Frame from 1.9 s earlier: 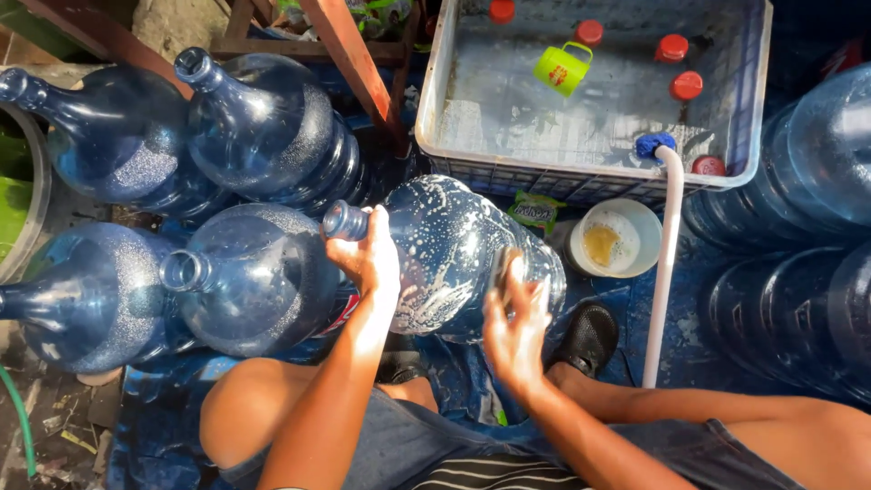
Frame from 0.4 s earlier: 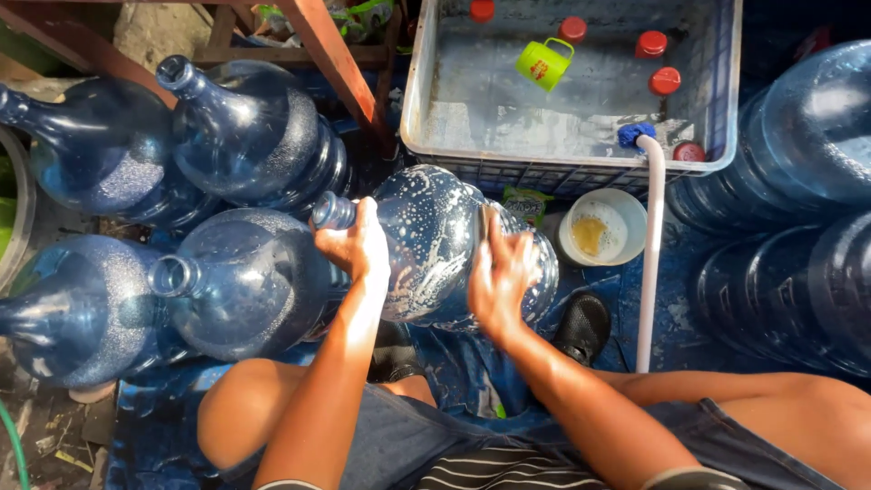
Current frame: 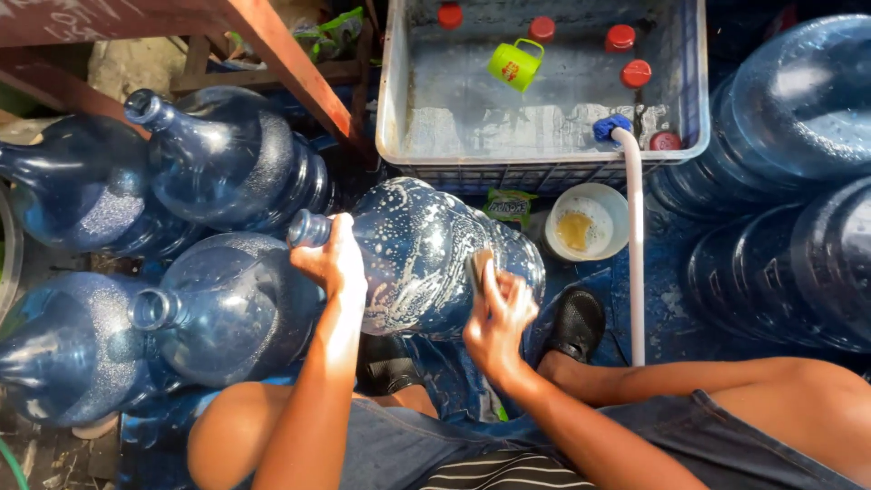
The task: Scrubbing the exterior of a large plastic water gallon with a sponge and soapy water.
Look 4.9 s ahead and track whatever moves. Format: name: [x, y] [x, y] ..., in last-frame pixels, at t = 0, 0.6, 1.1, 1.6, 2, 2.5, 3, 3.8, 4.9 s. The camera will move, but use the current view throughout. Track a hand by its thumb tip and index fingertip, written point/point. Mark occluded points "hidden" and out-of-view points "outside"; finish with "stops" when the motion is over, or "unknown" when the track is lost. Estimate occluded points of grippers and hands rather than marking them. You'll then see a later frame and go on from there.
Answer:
soapy blue water gallon: [418, 259] [421, 259] [428, 256] [426, 250] [421, 256] [419, 254] [425, 252] [425, 264] [412, 282]
small brownish sponge: [480, 269] [496, 227] [495, 277] [462, 322] [496, 271] [474, 291] [518, 232] [495, 236] [471, 268]
left hand: [343, 213]/[324, 218] [354, 211]/[330, 212] [352, 202]/[330, 205] [338, 204]/[322, 209] [326, 210]/[312, 222] [320, 215]/[307, 224] [368, 230]/[340, 217] [352, 223]/[327, 221] [351, 251]/[330, 249]
right hand: [478, 298]/[484, 262] [511, 260]/[495, 222] [507, 305]/[495, 275] [484, 336]/[455, 333] [503, 295]/[495, 274] [494, 309]/[474, 295] [529, 259]/[525, 221] [492, 266]/[499, 239] [467, 294]/[472, 257]

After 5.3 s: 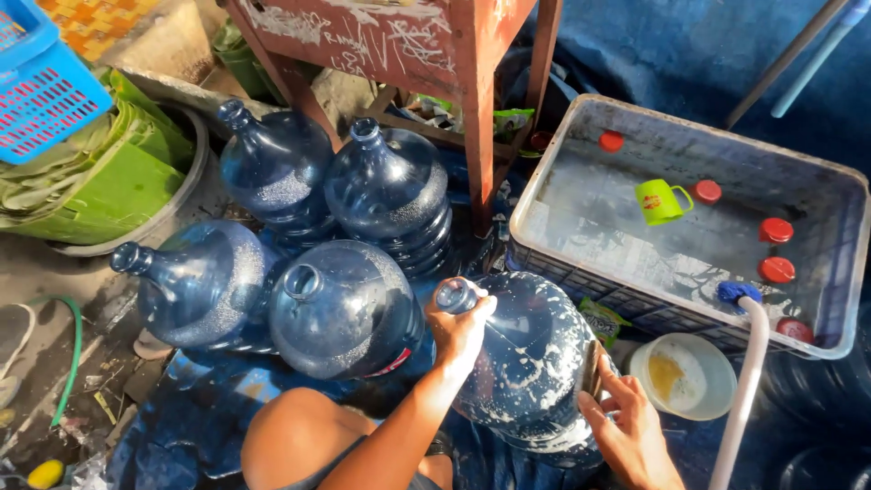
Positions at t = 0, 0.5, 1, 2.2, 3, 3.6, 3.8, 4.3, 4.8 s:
soapy blue water gallon: [523, 354] [527, 356] [520, 356] [523, 362] [520, 361] [538, 374] [511, 357] [514, 365] [524, 372]
small brownish sponge: [592, 370] [588, 377] [591, 376] [591, 383] [574, 380] [602, 359] [573, 371] [579, 354] [540, 396]
left hand: [488, 302]/[476, 290] [490, 304]/[479, 292] [490, 303]/[478, 290] [493, 307]/[481, 297] [480, 294]/[451, 279] [518, 310]/[497, 288] [480, 294]/[449, 270] [489, 302]/[469, 276] [504, 297]/[475, 271]
right hand: [580, 401]/[594, 365] [581, 406]/[597, 369] [577, 407]/[594, 371] [580, 411]/[596, 375] [585, 423]/[574, 373] [606, 393]/[614, 356] [580, 394]/[579, 365] [585, 394]/[578, 346] [572, 442]/[552, 389]

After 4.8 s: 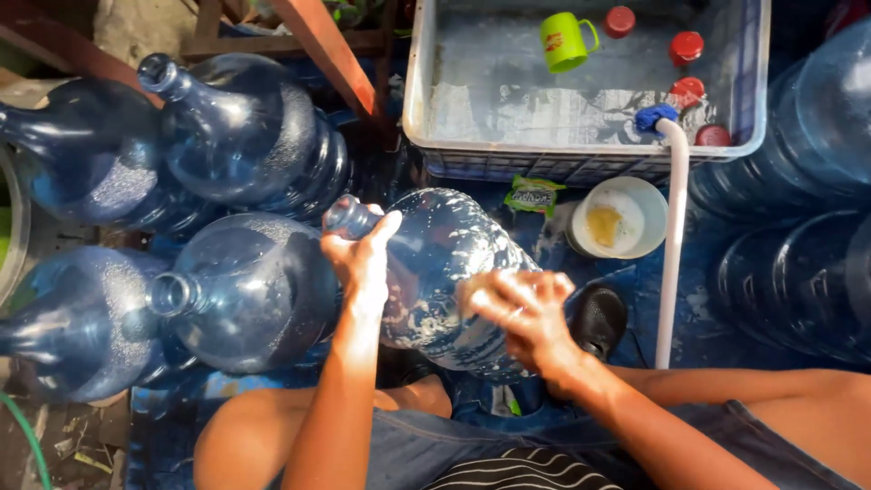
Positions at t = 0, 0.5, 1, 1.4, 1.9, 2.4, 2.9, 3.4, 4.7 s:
soapy blue water gallon: [449, 279] [455, 285] [455, 267] [469, 255] [449, 245] [451, 256] [451, 256] [454, 268] [446, 266]
small brownish sponge: [470, 295] [471, 220] [567, 207] [607, 209] [566, 196] [511, 214] [545, 235] [500, 250] [591, 212]
left hand: [400, 214]/[359, 199] [405, 222]/[374, 206] [387, 228]/[359, 214] [382, 235]/[351, 212] [343, 217]/[315, 222] [362, 227]/[338, 228] [361, 222]/[338, 221] [380, 236]/[354, 220] [357, 250]/[327, 234]
right hand: [514, 322]/[475, 286] [497, 239]/[465, 211] [577, 228]/[580, 195] [611, 207]/[617, 203] [565, 218]/[573, 192] [508, 231]/[511, 208] [545, 264]/[546, 232] [524, 276]/[500, 245] [586, 215]/[605, 212]

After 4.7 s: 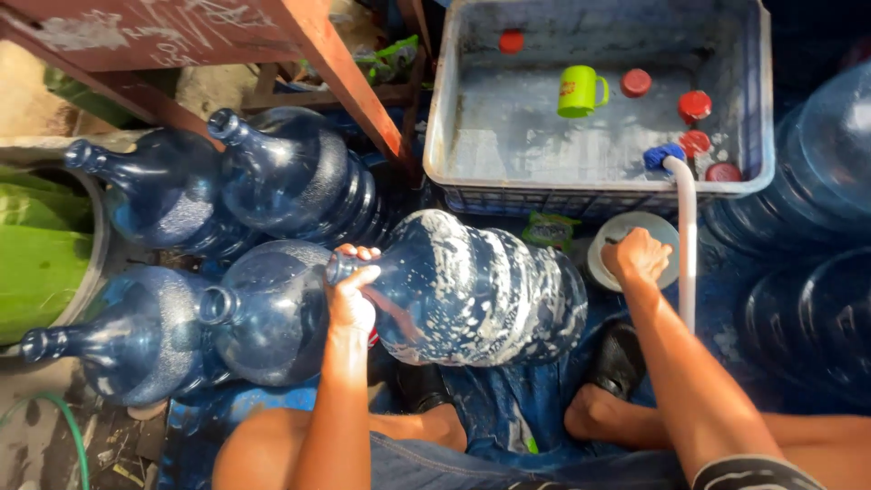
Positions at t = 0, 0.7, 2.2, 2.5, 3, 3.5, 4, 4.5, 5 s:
small brownish sponge: [611, 246] [568, 240] [493, 258] [513, 249] [473, 265] [534, 274] [544, 272] [529, 283] [525, 266]
left hand: [381, 271]/[354, 255] [369, 235]/[344, 240] [377, 244]/[353, 247] [389, 246]/[370, 244] [391, 244]/[359, 241] [385, 259]/[358, 258] [389, 256]/[354, 249] [401, 258]/[368, 233] [388, 252]/[353, 251]
right hand: [606, 249]/[625, 247] [581, 262]/[581, 232] [516, 288]/[492, 254] [530, 287]/[515, 246] [498, 303]/[475, 263] [521, 297]/[533, 264] [554, 308]/[547, 269] [545, 319]/[527, 283] [532, 311]/[522, 268]

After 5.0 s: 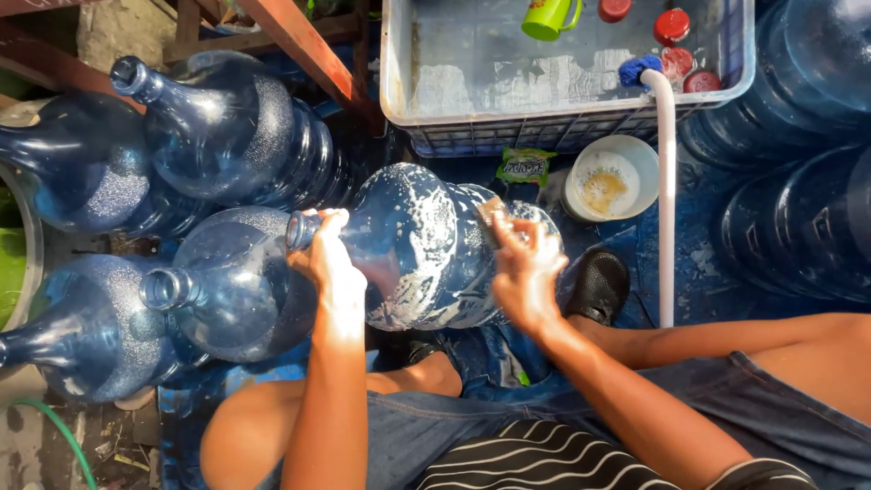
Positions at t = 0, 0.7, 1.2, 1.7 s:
small brownish sponge: [491, 214] [477, 225] [474, 234] [501, 217]
left hand: [346, 215]/[309, 217] [342, 218]/[317, 221] [346, 224]/[321, 218] [367, 242]/[336, 218]
right hand: [503, 258]/[489, 216] [465, 262]/[477, 222] [467, 280]/[472, 233] [506, 251]/[506, 213]

